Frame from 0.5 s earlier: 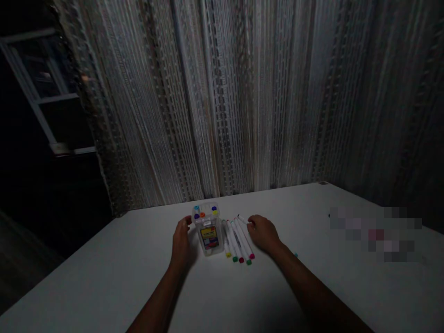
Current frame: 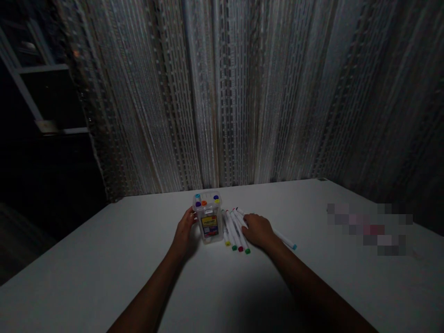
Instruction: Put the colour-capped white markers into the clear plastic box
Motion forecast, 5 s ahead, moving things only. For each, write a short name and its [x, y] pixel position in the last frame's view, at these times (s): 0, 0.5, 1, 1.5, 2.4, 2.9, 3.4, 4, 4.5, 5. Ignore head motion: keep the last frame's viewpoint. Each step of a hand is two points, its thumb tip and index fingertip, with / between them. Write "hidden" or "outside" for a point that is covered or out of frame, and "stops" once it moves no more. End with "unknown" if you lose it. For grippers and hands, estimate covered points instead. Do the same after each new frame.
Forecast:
white marker with pink cap: [241, 224] [241, 224] [241, 224] [241, 224] [241, 224] [241, 224] [241, 224] [242, 220] [250, 195] [206, 209]
left hand: [194, 214]/[201, 207] [189, 205]/[200, 201] [203, 212]/[205, 207] [211, 217]/[205, 213] [211, 220]/[205, 214] [211, 220]/[205, 213] [213, 223]/[207, 212] [214, 224]/[209, 213] stops
right hand: [245, 225]/[245, 223] [241, 220]/[243, 218] [242, 223]/[243, 220] [242, 225]/[243, 221] [243, 226]/[243, 223] [243, 226]/[243, 222] [244, 225]/[243, 221] [240, 216]/[238, 211] [242, 192]/[259, 172] [204, 196]/[201, 199]

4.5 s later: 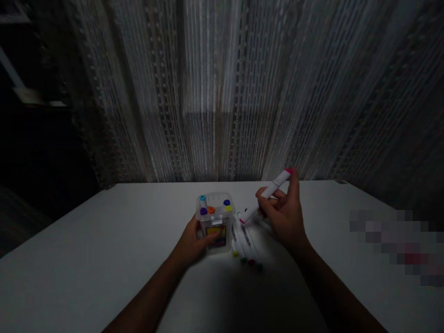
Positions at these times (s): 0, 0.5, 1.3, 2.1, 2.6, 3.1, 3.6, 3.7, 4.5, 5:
white marker with pink cap: [266, 196] [209, 210] [204, 208] stops
white marker with black cap: hidden hidden [255, 213] [257, 224] stops
white marker with light blue cap: [300, 244] [300, 244] [300, 244] [277, 225] [268, 238] [259, 232] stops
left hand: [217, 228]/[213, 211] [219, 227]/[214, 209] [216, 229]/[213, 213] [216, 228]/[213, 220] stops
right hand: [257, 193]/[280, 167] [207, 194]/[203, 197] [258, 213]/[254, 211] [268, 215]/[267, 213] [264, 216]/[263, 213] [255, 217]/[253, 212] [254, 220]/[253, 215] [253, 219]/[253, 215] [251, 225]/[252, 222] [254, 219]/[253, 223]

